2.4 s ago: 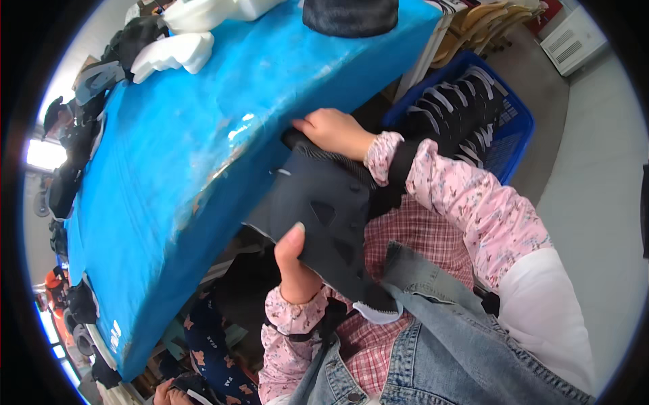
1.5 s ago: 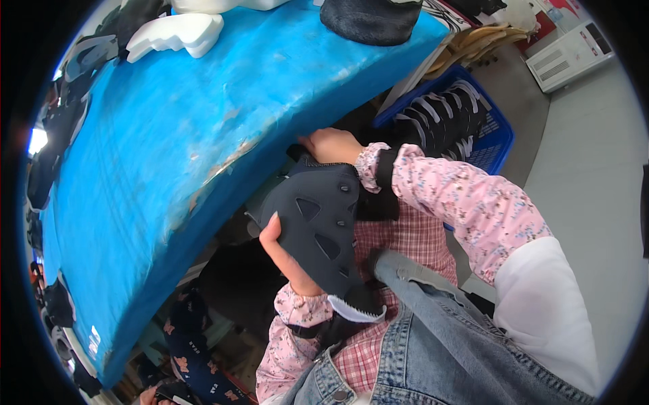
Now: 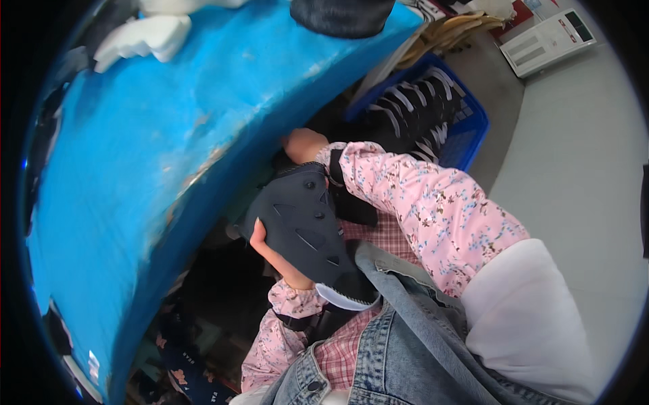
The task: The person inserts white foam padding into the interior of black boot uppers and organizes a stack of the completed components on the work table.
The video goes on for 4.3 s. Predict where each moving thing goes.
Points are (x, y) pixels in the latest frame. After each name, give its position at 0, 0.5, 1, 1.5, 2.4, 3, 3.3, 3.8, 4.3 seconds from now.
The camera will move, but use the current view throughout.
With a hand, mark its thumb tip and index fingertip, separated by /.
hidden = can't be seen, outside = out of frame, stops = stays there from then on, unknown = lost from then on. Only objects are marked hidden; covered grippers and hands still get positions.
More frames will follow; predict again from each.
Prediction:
black boot upper with mesh lining: (299, 221) (300, 206) (300, 202) (296, 217) (56, 202) (110, 138) (129, 102) (51, 236) (181, 323)
left hand: (252, 224)/(282, 195) (255, 211)/(289, 185) (251, 211)/(285, 185) (259, 215)/(291, 193) (244, 277)/(197, 224) (100, 201)/(93, 185) (116, 106)/(121, 92) unknown
right hand: (283, 149)/(290, 151) (292, 130)/(301, 143) (288, 122)/(299, 130) (288, 137)/(291, 142) unknown

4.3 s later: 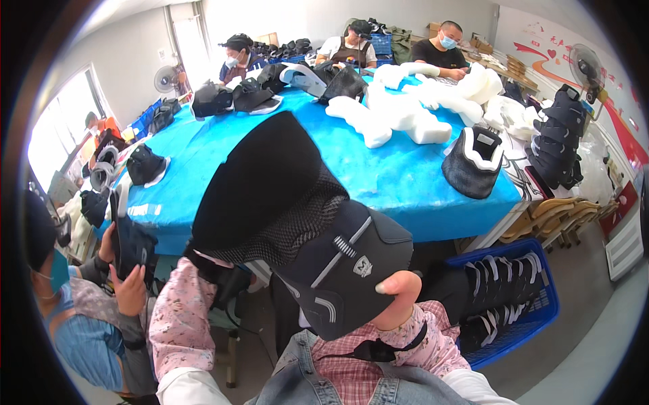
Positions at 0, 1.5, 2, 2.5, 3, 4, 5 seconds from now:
black boot upper with mesh lining: (304, 233) (370, 212) (388, 206) (378, 193) (378, 187) (350, 170) (348, 201)
left hand: (240, 206)/(249, 199) (352, 125)/(333, 128) (357, 190)/(340, 155) (362, 255)/(341, 222) (361, 255)/(352, 221) (330, 180)/(324, 177) (310, 159)/(318, 165)
right hand: (394, 281)/(342, 239) (411, 285)/(391, 243) (411, 250)/(387, 240) (380, 257)/(375, 227) (377, 250)/(371, 226) (355, 225)/(360, 203) (389, 244)/(370, 232)

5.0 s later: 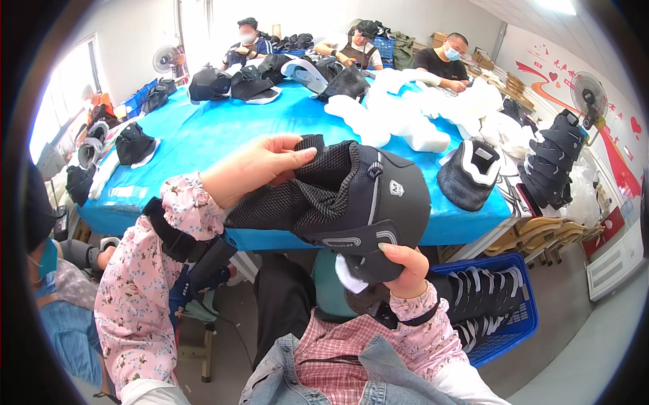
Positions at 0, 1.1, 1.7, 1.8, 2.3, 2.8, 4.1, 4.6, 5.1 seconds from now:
black boot upper with mesh lining: (347, 200) (363, 190) (359, 201) (350, 218) (351, 202) (362, 199) (356, 185) (383, 184) (377, 175)
left hand: (312, 153)/(318, 160) (330, 126)/(319, 153) (351, 117)/(356, 122) (348, 116)/(354, 117) (308, 154)/(330, 170) (307, 170)/(315, 168) (338, 122)/(330, 133) (362, 185)/(344, 138) (358, 227)/(345, 199)
right hand: (385, 248)/(367, 235) (354, 269)/(350, 246) (406, 263)/(382, 231) (437, 239)/(391, 211) (420, 279)/(393, 231) (454, 260)/(428, 225) (379, 259)/(379, 233) (398, 247)/(397, 213) (373, 231)/(367, 209)

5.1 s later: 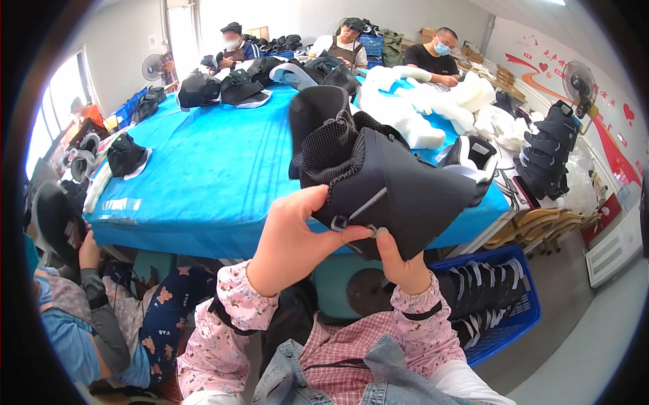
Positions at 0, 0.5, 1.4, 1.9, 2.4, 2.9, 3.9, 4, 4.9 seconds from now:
black boot upper with mesh lining: (377, 177) (347, 177) (357, 193) (364, 215) (358, 230) (354, 207) (288, 161) (289, 160) (285, 152)
left hand: (360, 232)/(345, 204) (348, 203)/(345, 179) (337, 163)/(349, 169) (345, 181)/(345, 172) (348, 151)/(348, 124) (359, 254)/(355, 203) (285, 192)/(300, 175) (284, 195)/(299, 177) (286, 197)/(290, 179)
right hand: (375, 235)/(368, 213) (362, 210)/(354, 188) (362, 236)/(351, 210) (447, 224)/(412, 202) (415, 238)/(379, 230) (403, 246)/(366, 229) (345, 188)/(343, 185) (338, 182)/(334, 175) (319, 151)/(312, 141)

